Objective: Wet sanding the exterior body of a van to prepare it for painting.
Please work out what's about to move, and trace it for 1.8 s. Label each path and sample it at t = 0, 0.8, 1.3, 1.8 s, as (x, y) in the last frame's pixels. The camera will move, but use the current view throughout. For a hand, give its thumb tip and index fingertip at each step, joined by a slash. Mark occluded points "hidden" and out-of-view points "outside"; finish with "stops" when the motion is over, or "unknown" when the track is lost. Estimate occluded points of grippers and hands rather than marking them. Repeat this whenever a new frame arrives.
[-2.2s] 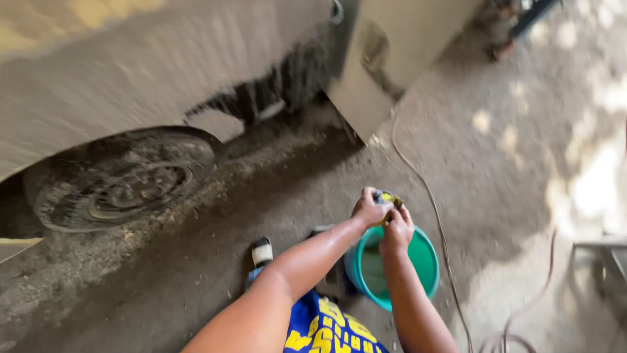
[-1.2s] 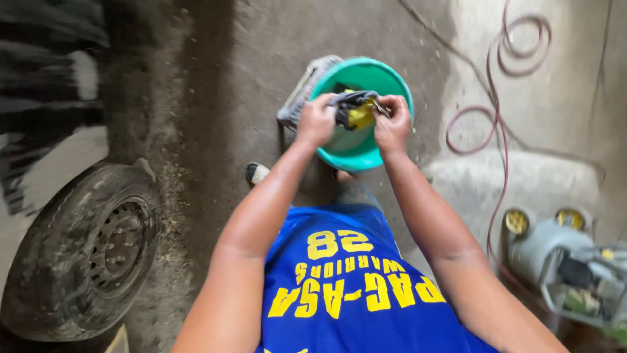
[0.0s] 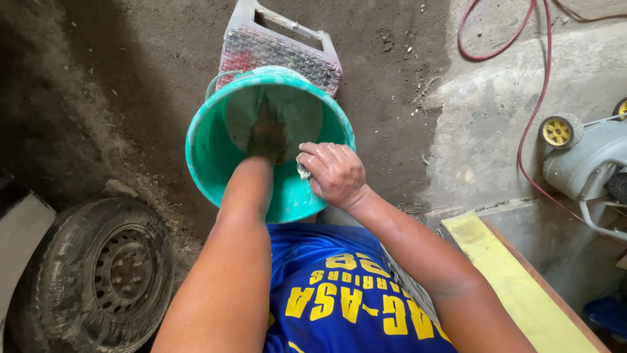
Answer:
yellow and black rag: hidden hidden (283, 95) (297, 193)
small folded sandpaper piece: (304, 169) (295, 165) (303, 150) hidden
left hand: (286, 140)/(283, 118) (282, 103)/(277, 84) (290, 107)/(288, 90) (276, 169)/(289, 165)
right hand: (309, 166)/(302, 157) (303, 162)/(293, 155) (312, 156)/(302, 145) (312, 187)/(314, 177)

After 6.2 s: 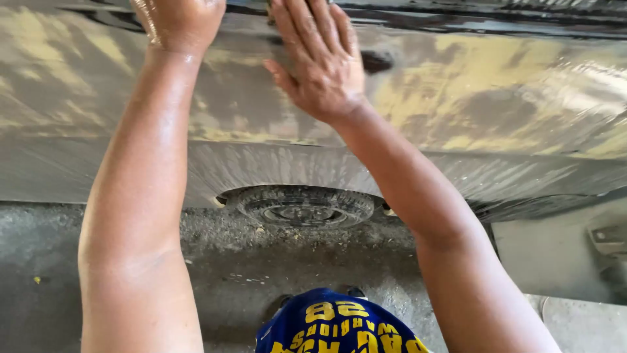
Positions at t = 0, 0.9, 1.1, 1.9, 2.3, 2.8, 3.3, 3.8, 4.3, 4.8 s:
small folded sandpaper piece: (284, 10) (445, 26) (352, 24) hidden hidden hidden (462, 37) (438, 31) (336, 32) (304, 14)
right hand: (279, 62)/(287, 4) (415, 52)/(425, 16) (331, 62)/(344, 18) (311, 68)/(315, 23) (313, 59)/(325, 11) (368, 53)/(389, 8) (429, 72)/(452, 33) (399, 66)/(418, 28) (333, 74)/(339, 28) (283, 73)/(292, 19)

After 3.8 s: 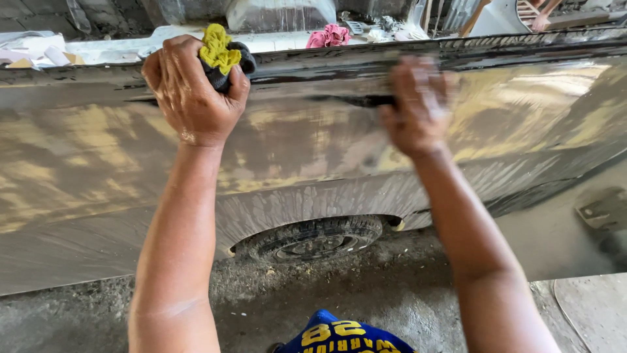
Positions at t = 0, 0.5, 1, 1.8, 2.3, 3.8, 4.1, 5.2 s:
yellow and black rag: (222, 57) (229, 59) (226, 61) (218, 61) (223, 61) (212, 60) (214, 60) (211, 65)
small folded sandpaper piece: (407, 71) (316, 82) (286, 72) (280, 78) (276, 81) (425, 68) (364, 83) (409, 73)
left hand: (235, 64)/(205, 45) (234, 67)/(208, 49) (231, 65)/(204, 49) (231, 66)/(200, 47) (228, 67)/(200, 50) (221, 64)/(194, 46) (218, 66)/(190, 47) (221, 69)/(194, 50)
right hand: (377, 103)/(389, 70) (319, 118)/(318, 79) (273, 125)/(276, 78) (355, 111)/(358, 78) (278, 121)/(278, 77) (406, 75)/(415, 59) (342, 85)/(359, 65) (390, 86)/(402, 66)

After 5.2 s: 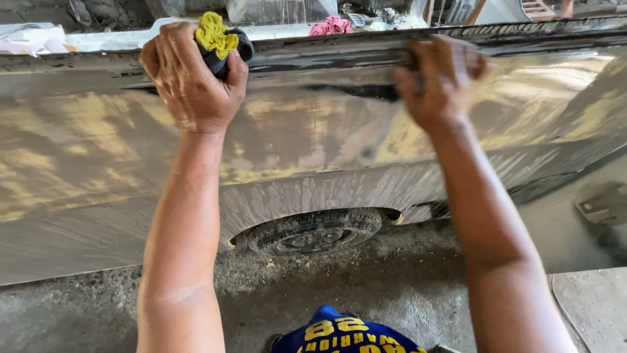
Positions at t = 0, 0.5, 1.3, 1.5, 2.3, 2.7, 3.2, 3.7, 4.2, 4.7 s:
small folded sandpaper piece: (418, 57) (297, 61) (435, 51) (430, 51) (415, 53) (407, 54) (336, 59) (279, 63) (281, 63) hidden
right hand: (399, 70)/(411, 50) (307, 72)/(302, 52) (431, 51)/(426, 43) (452, 48)/(446, 43) (352, 58)/(348, 60) (403, 57)/(402, 56) (335, 60)/(334, 62) (287, 70)/(283, 61) (292, 61)/(293, 64) (378, 55)/(378, 60)

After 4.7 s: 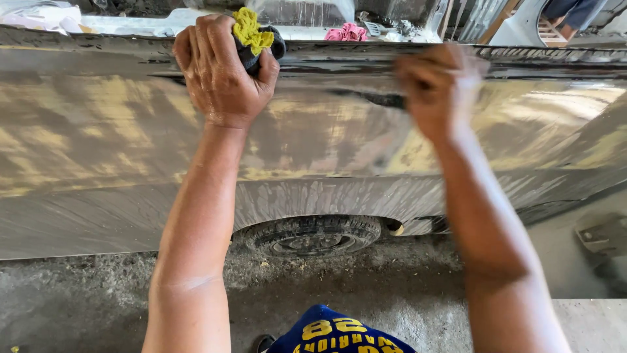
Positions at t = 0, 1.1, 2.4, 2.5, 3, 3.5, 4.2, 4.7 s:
yellow and black rag: (255, 39) (254, 42) (128, 29) (106, 26) (140, 37) stops
small folded sandpaper piece: hidden hidden (376, 70) (409, 71) (288, 69) (214, 69) (245, 70) (227, 66)
left hand: (263, 47)/(234, 23) (266, 52)/(236, 26) (136, 29)/(106, 11) (112, 32)/(81, 10) (142, 44)/(115, 23) (137, 48)/(107, 22) (140, 46)/(107, 22) (139, 44)/(103, 7)
right hand: (401, 63)/(400, 67) (413, 71)/(413, 65) (381, 74)/(371, 69) (412, 77)/(407, 68) (304, 76)/(288, 69) (234, 78)/(223, 64) (256, 73)/(248, 58) (241, 67)/(234, 57)

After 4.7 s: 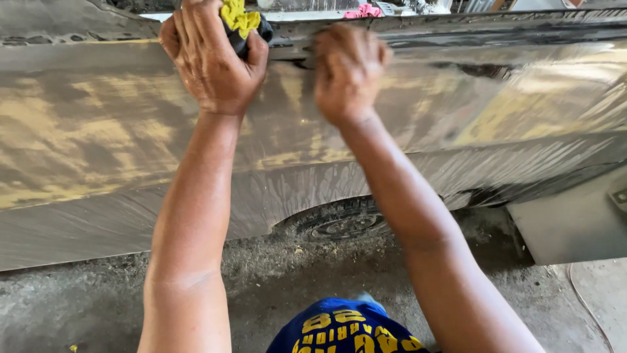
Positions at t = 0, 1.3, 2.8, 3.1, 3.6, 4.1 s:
yellow and black rag: (243, 24) (246, 17) (250, 20) (256, 18) (212, 22) (278, 34)
small folded sandpaper piece: (317, 48) hidden (407, 48) (352, 48) (477, 45) (452, 30)
left hand: (245, 31)/outside (254, 25)/outside (258, 27)/outside (254, 29)/outside (218, 28)/outside (303, 23)/(280, 30)
right hand: (331, 48)/(327, 38) (389, 51)/(384, 36) (388, 91)/(401, 42) (351, 95)/(359, 47) (453, 82)/(461, 39) (454, 45)/(448, 28)

